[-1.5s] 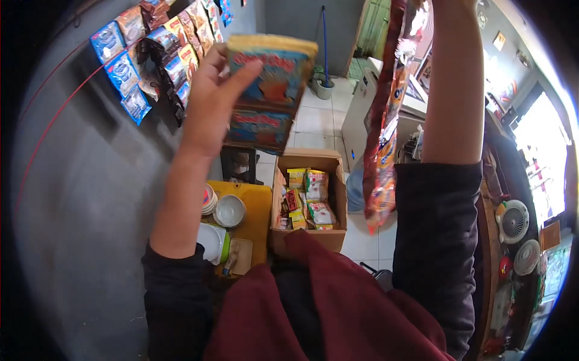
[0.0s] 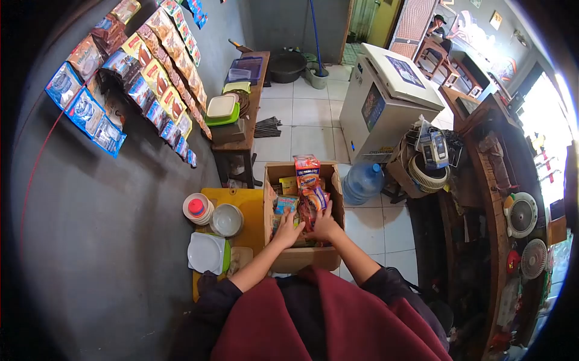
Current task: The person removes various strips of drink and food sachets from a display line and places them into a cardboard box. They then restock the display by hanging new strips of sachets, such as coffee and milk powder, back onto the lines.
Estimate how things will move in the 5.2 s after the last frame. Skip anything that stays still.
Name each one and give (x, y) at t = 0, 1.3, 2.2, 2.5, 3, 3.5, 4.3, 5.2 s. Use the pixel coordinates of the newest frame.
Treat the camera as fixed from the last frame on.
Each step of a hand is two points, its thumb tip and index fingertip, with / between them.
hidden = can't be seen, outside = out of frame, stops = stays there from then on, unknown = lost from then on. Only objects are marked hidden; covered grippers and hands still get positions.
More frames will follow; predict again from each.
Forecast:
red sachet strip: (310, 191) (296, 205) (327, 201) (330, 187) (321, 177) (318, 180) (321, 189) hidden
left hand: (304, 224)/(293, 210) (299, 235)/(291, 222) (345, 191)/(327, 178) (354, 195)/(332, 186) (346, 185)/(331, 174) (348, 196)/(343, 183) (349, 207)/(341, 196) (149, 48)/(125, 55)
right hand: (306, 234)/(322, 208) (295, 220)/(286, 201) (383, 190)/(374, 180) (374, 165)/(365, 148) (334, 191)/(331, 176) (334, 183)/(330, 190) (341, 183)/(346, 195) (250, 30)/(231, 31)

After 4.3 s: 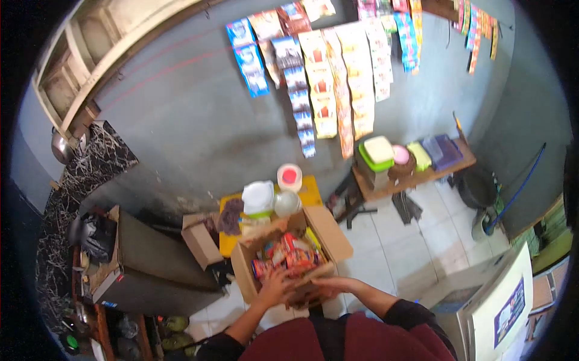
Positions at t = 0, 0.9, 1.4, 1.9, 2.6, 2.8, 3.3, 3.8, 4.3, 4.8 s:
red sachet strip: (289, 256) hidden hidden (351, 99) stops
short blue and black coffee sachet strip: (287, 52) (287, 52) (284, 49) (255, 20) (246, 17) (240, 13) (241, 194) (279, 262) (302, 256) (297, 266)
long blue and black coffee sachet strip: (299, 104) (299, 104) (299, 104) (284, 86) (281, 41) (287, 10) (256, 162) (268, 210) (276, 240) (278, 255)
left hand: (290, 292)/(297, 281) (296, 54)/(277, 47) (281, 42)/(277, 50) (248, 19)/(248, 20) (235, 13)/(227, 14) (227, 8)/(214, 9) (207, 179)/(205, 185) (278, 271)/(270, 274) (292, 262)/(292, 264) (296, 263)/(290, 275)
right hand: (314, 281)/(311, 293) (403, 102)/(390, 90) (333, 76)/(327, 66) (283, 45)/(287, 46) outside outside (201, 31)/(189, 29) (294, 174)/(282, 176) (261, 227)/(256, 225) (286, 244)/(268, 241)

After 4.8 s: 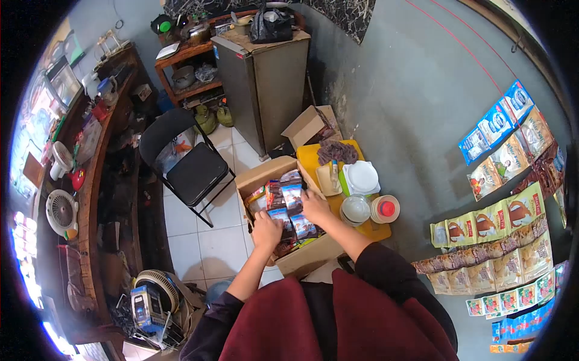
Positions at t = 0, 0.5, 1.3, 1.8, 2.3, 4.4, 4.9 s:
short blue and black coffee sachet strip: (279, 222) (280, 205) hidden hidden hidden (352, 282) hidden
long blue and black coffee sachet strip: (295, 203) (296, 204) hidden hidden hidden (348, 262) hidden
yellow Max Tea sachet strip: (490, 222) (490, 222) (496, 216) (499, 212) (510, 211) (260, 120) (284, 225)
brown Susu Jahe sachet strip: (484, 251) (484, 251) (499, 247) (498, 248) (504, 248) (370, 147) (334, 217)
left hand: (280, 221)/(268, 215) (284, 224)/(280, 208) (518, 207)/(516, 192) (537, 202)/(535, 196) (552, 176)/(554, 174) (188, 46)/(193, 27) (271, 212)/(265, 202)
right hand: (299, 209)/(302, 190) (310, 223)/(307, 198) (516, 242)/(535, 250) (532, 244)/(536, 257) (554, 226)/(546, 230) unknown

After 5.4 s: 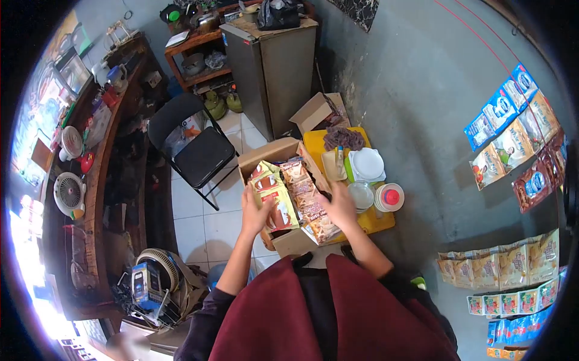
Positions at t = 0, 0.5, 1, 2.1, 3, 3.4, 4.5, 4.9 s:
yellow Max Tea sachet strip: (273, 199) (274, 192) (268, 184) (283, 207) stops
brown Susu Jahe sachet strip: (308, 200) (300, 188) (302, 186) (322, 202) stops
beige coffee sachet strip: (502, 266) (502, 266) (502, 266) (502, 266) (512, 266) (544, 262) (431, 150) (252, 78)
Teajus sachet strip: (514, 302) (514, 302) (514, 302) (514, 302) (516, 305) hidden (530, 216) (492, 153)
left hand: (270, 199)/(252, 183) (281, 197)/(264, 172) (299, 197)/(284, 174) (337, 177)/(334, 158) (552, 259)/(549, 262) unknown
right hand: (317, 199)/(333, 184) (300, 200)/(309, 191) (297, 184)/(306, 180) (455, 239)/(467, 221) unknown

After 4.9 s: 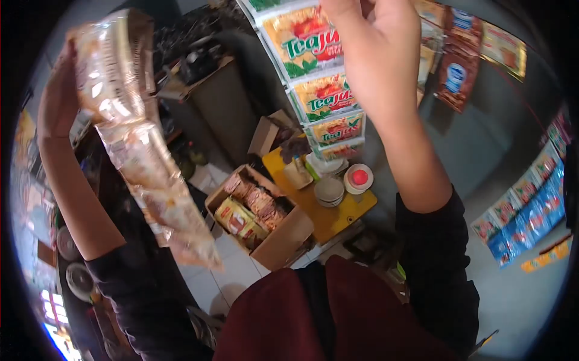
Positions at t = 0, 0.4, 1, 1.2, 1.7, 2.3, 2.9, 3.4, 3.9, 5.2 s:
beige coffee sachet strip: (136, 144) (175, 152) (167, 158) (201, 185) (242, 225) (243, 216) (244, 220) (242, 216) (226, 191) (226, 191)
Teajus sachet strip: (317, 81) (257, 125) (262, 125) (261, 140) (262, 212) (209, 165) (234, 202) (234, 200) (243, 205) hidden
Teajus sachet strip: (516, 200) (516, 200) (516, 200) (516, 200) (516, 200) (516, 200) (516, 200) (516, 200) (516, 200) (554, 148)
left hand: (71, 45)/(85, 35) (128, 160)/(134, 152) (160, 161)/(119, 166) (208, 200)/(163, 200) (233, 208)/(211, 202) (249, 209)/(232, 197) (246, 209)/(237, 195) (253, 207)/(244, 193) (266, 214)/(256, 198) unknown
right hand: outside (270, 86)/(276, 78) (270, 108)/(275, 104) (268, 126)/(273, 120) (240, 180)/(245, 169) (212, 141)/(214, 134) (252, 209)/(250, 200) (263, 232)/(262, 226) (310, 230)/(308, 212) unknown

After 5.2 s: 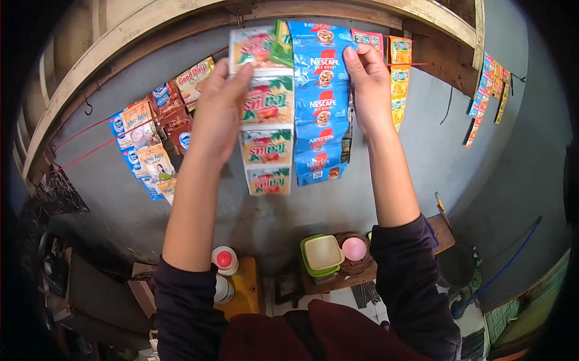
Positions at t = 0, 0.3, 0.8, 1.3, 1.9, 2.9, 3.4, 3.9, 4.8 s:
Teajus sachet strip: (264, 108) (175, 122) (91, 312) outside outside outside outside outside hidden
blue Nescafe sachet strip: (321, 104) (293, 100) (155, 245) (141, 343) (180, 338) (175, 336) (173, 335) (173, 335) hidden
small green drink sachets: (282, 43) (253, 146) hidden hidden hidden hidden (249, 282) (181, 355) hidden
left hand: (249, 64)/(258, 61) (121, 97)/(135, 79) (77, 324)/(69, 309) outside (194, 355)/(186, 356) (254, 296)/(247, 299) (187, 355)/(184, 357) outside (277, 76)/(261, 62)
right hand: (345, 50)/(341, 51) (320, 48)/(319, 43) (132, 212)/(133, 208) (151, 339)/(149, 335) (218, 345)/(212, 342) (274, 299)/(276, 296) (249, 274)/(250, 273) (196, 357)/(178, 352) (359, 48)/(389, 50)

